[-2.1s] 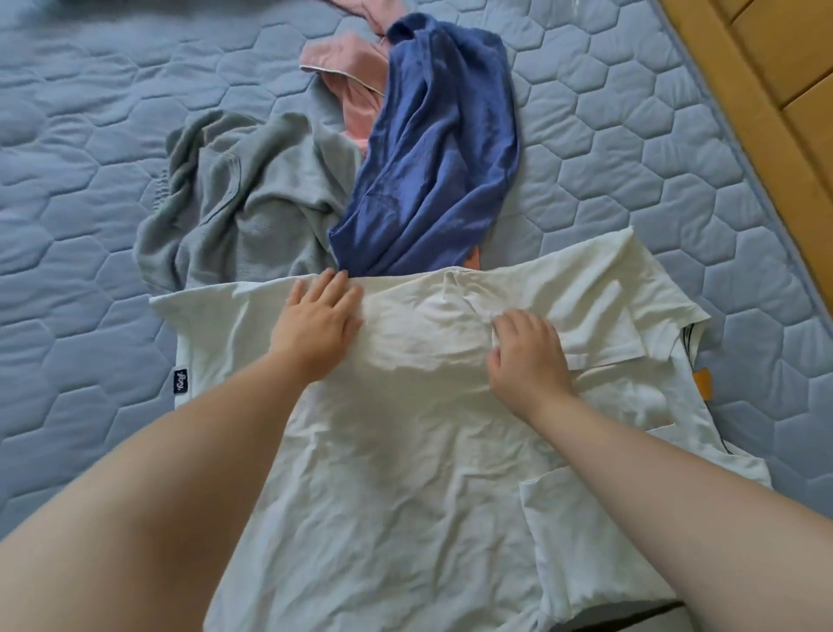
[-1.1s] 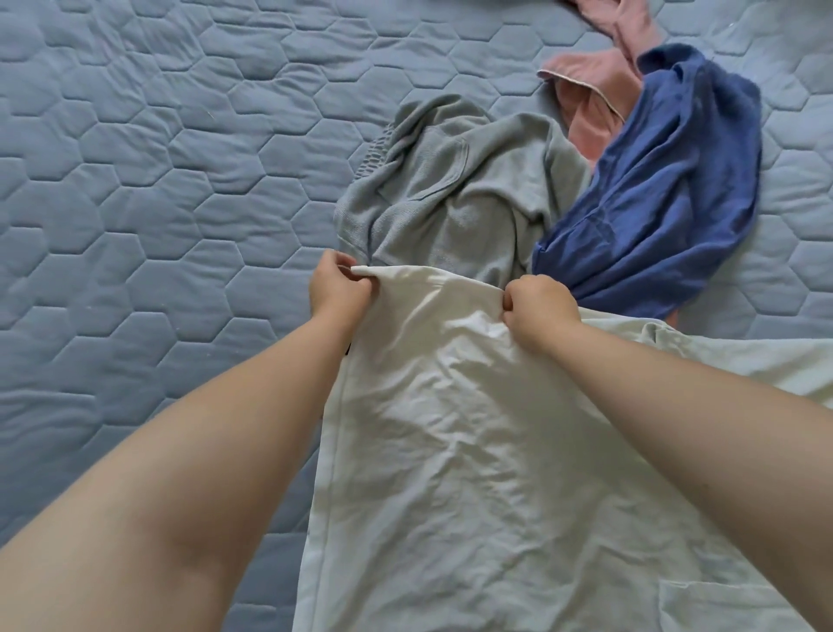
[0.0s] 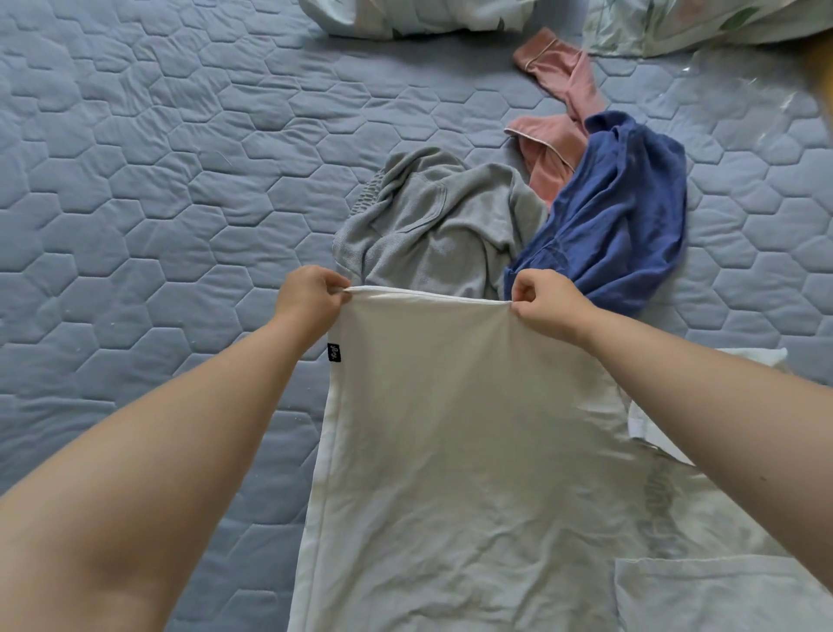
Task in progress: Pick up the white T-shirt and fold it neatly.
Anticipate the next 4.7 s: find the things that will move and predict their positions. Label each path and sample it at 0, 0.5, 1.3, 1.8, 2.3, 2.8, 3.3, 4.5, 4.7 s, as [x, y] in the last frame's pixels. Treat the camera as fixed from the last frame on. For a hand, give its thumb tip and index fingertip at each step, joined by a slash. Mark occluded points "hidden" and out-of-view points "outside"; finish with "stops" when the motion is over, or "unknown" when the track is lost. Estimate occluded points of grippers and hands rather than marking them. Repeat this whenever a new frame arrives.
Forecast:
white T-shirt: [547, 482] [545, 475] [553, 489] [573, 469] [626, 469] [692, 552] [638, 550] [517, 461] [509, 475]
left hand: [343, 290]/[345, 281] [327, 274]/[323, 258] [553, 386]/[557, 345] [641, 469]/[662, 419] [807, 492]/outside outside [749, 414]/[749, 407] [556, 578]/[569, 527] outside
right hand: [520, 301]/[517, 306] [533, 264]/[528, 258] [665, 402]/[669, 385] [820, 546]/[825, 577] outside outside outside outside/[709, 626] outside

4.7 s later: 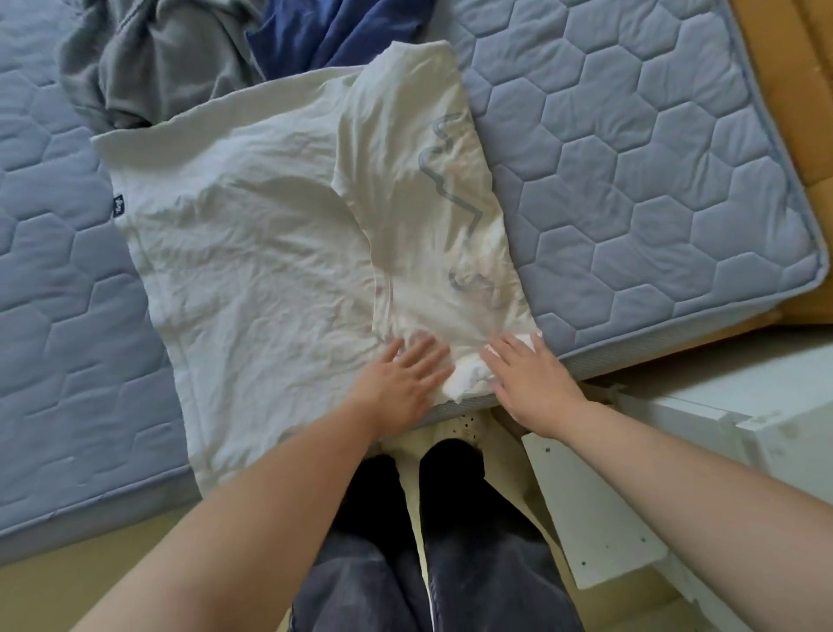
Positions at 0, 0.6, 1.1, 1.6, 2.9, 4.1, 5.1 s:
white T-shirt: [325, 248] [323, 273] [322, 272] [325, 269] [310, 238] [234, 306] [230, 382]
left hand: [433, 392]/[455, 353] [406, 457]/[420, 439] [416, 416]/[443, 367] [403, 407]/[422, 381] [411, 255]/[403, 269] [200, 384]/[173, 378] [255, 451]/[242, 435]
right hand: [493, 378]/[483, 341] [462, 397]/[459, 386] [516, 366]/[527, 352] [508, 351]/[524, 337] [458, 377]/[460, 375] [266, 444]/[272, 388] [298, 410]/[291, 414]

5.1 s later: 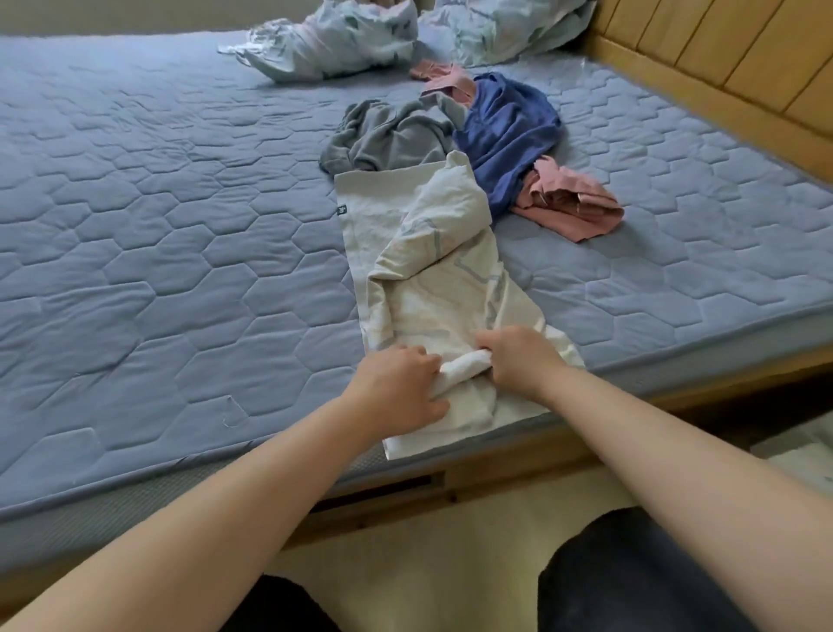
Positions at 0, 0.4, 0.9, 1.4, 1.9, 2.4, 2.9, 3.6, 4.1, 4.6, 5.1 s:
white T-shirt: [440, 300] [434, 289] [431, 300] [437, 303] [436, 305] [445, 301] [414, 270] [425, 276] [425, 279] [444, 295] [443, 288]
left hand: [448, 387]/[430, 374] [430, 406]/[435, 401] [405, 433]/[419, 429] [394, 359]/[392, 373] [390, 288]/[387, 281] [346, 251]/[335, 229] [322, 238]/[319, 228] [336, 235]/[329, 227] [334, 235]/[330, 228] [336, 239]/[328, 226] [434, 205]/[456, 172]
right hand: [490, 356]/[484, 358] [533, 378]/[523, 377] [528, 411]/[511, 413] [553, 340]/[561, 352] [503, 283]/[508, 269] [454, 208]/[463, 226] [378, 149]/[376, 155] [341, 199]/[352, 201] [340, 183]/[350, 177] [454, 196]/[474, 177] [477, 222]/[475, 248]

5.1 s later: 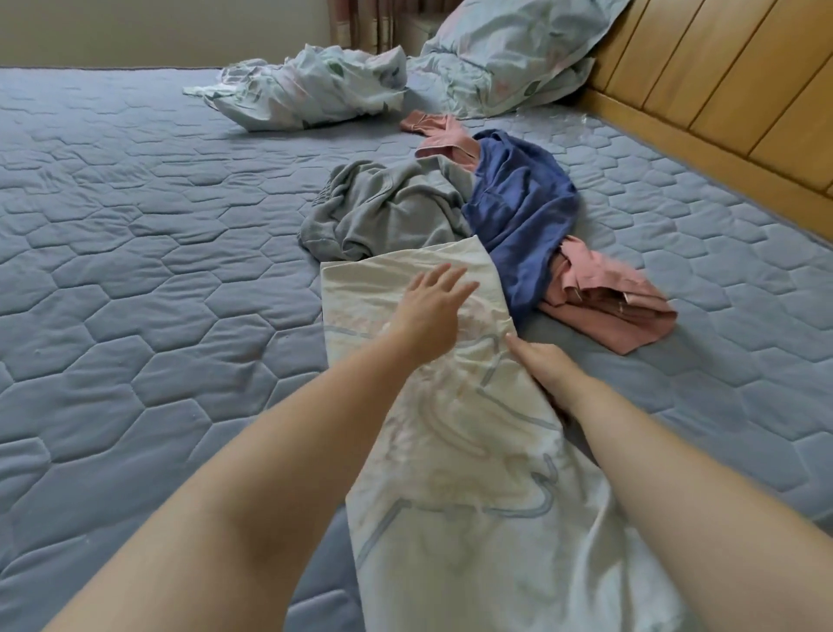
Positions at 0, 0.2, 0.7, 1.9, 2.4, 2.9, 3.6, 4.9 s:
white T-shirt: [462, 417] [466, 413] [470, 404] [469, 459] [483, 465] [466, 423] [462, 453] [474, 483]
left hand: [449, 311]/[476, 270] [484, 298]/[511, 280] [478, 273]/[477, 236] [628, 528]/[598, 475] [614, 618]/[576, 597] [575, 440]/[583, 437] [588, 519]/[558, 446] outside
right hand: [503, 332]/[499, 358] [501, 349]/[504, 370] [505, 348]/[507, 372] [686, 590]/[676, 598] [634, 596]/[619, 543] [687, 608]/[652, 589] [701, 613]/[663, 578] [712, 630]/[683, 612]

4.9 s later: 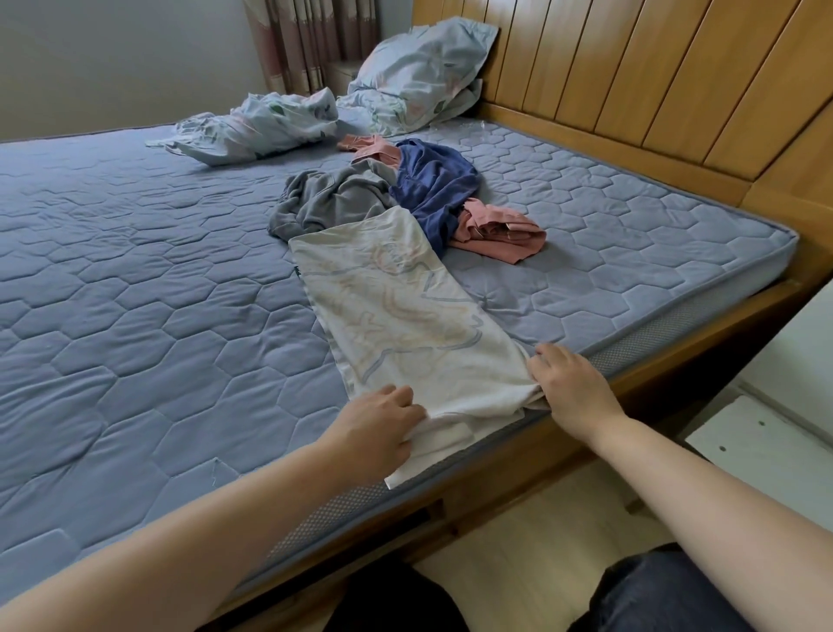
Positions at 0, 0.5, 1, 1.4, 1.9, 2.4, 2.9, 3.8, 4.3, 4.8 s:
white T-shirt: [404, 326] [400, 326] [401, 322] [393, 306] [404, 341] [402, 326] [397, 313] [397, 318] [394, 311] [396, 322]
left hand: [411, 429]/[428, 412] [392, 494]/[411, 435] [405, 449]/[416, 423] [383, 373]/[388, 363] [381, 390]/[393, 385] [341, 344]/[336, 331] [326, 322]/[320, 306] [381, 354]/[375, 324] [382, 403]/[396, 347] [343, 376]/[368, 377]
right hand: [559, 383]/[541, 377] [526, 418]/[513, 376] [447, 444]/[435, 378] [499, 356]/[482, 358] [527, 358]/[520, 366] [481, 297]/[489, 308] [472, 284]/[471, 277] [458, 324]/[461, 306] [445, 383]/[413, 342] [479, 344]/[472, 354]

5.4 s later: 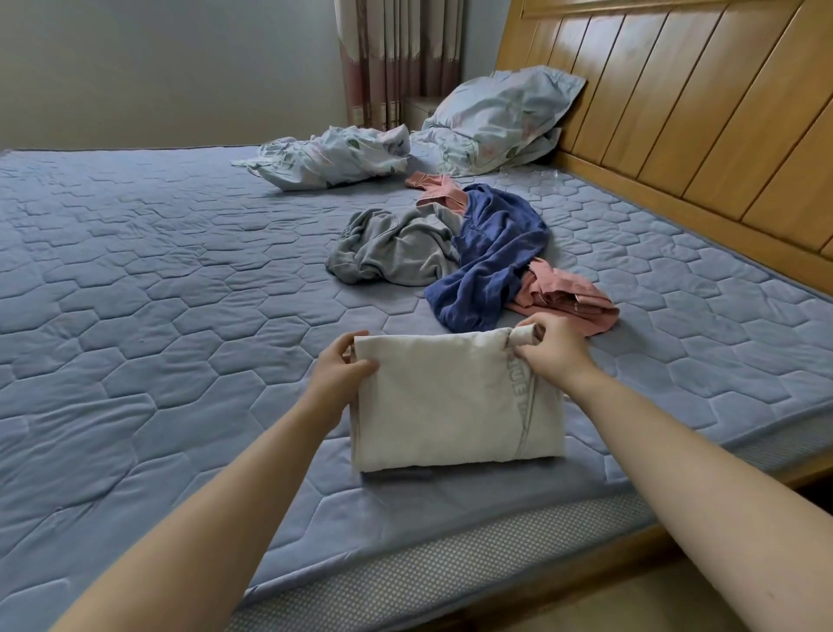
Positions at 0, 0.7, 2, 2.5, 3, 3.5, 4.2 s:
left hand: [373, 363]/[372, 335] [408, 386]/[401, 354] [429, 449]/[449, 391] [434, 453]/[450, 392] [434, 453]/[451, 394] [435, 454]/[452, 395] [432, 443]/[436, 393]
right hand: [516, 348]/[513, 334] [522, 380]/[534, 368] [553, 423]/[550, 437] [520, 360]/[520, 372] [525, 344]/[525, 355] [537, 336]/[540, 350] [541, 401]/[554, 428]

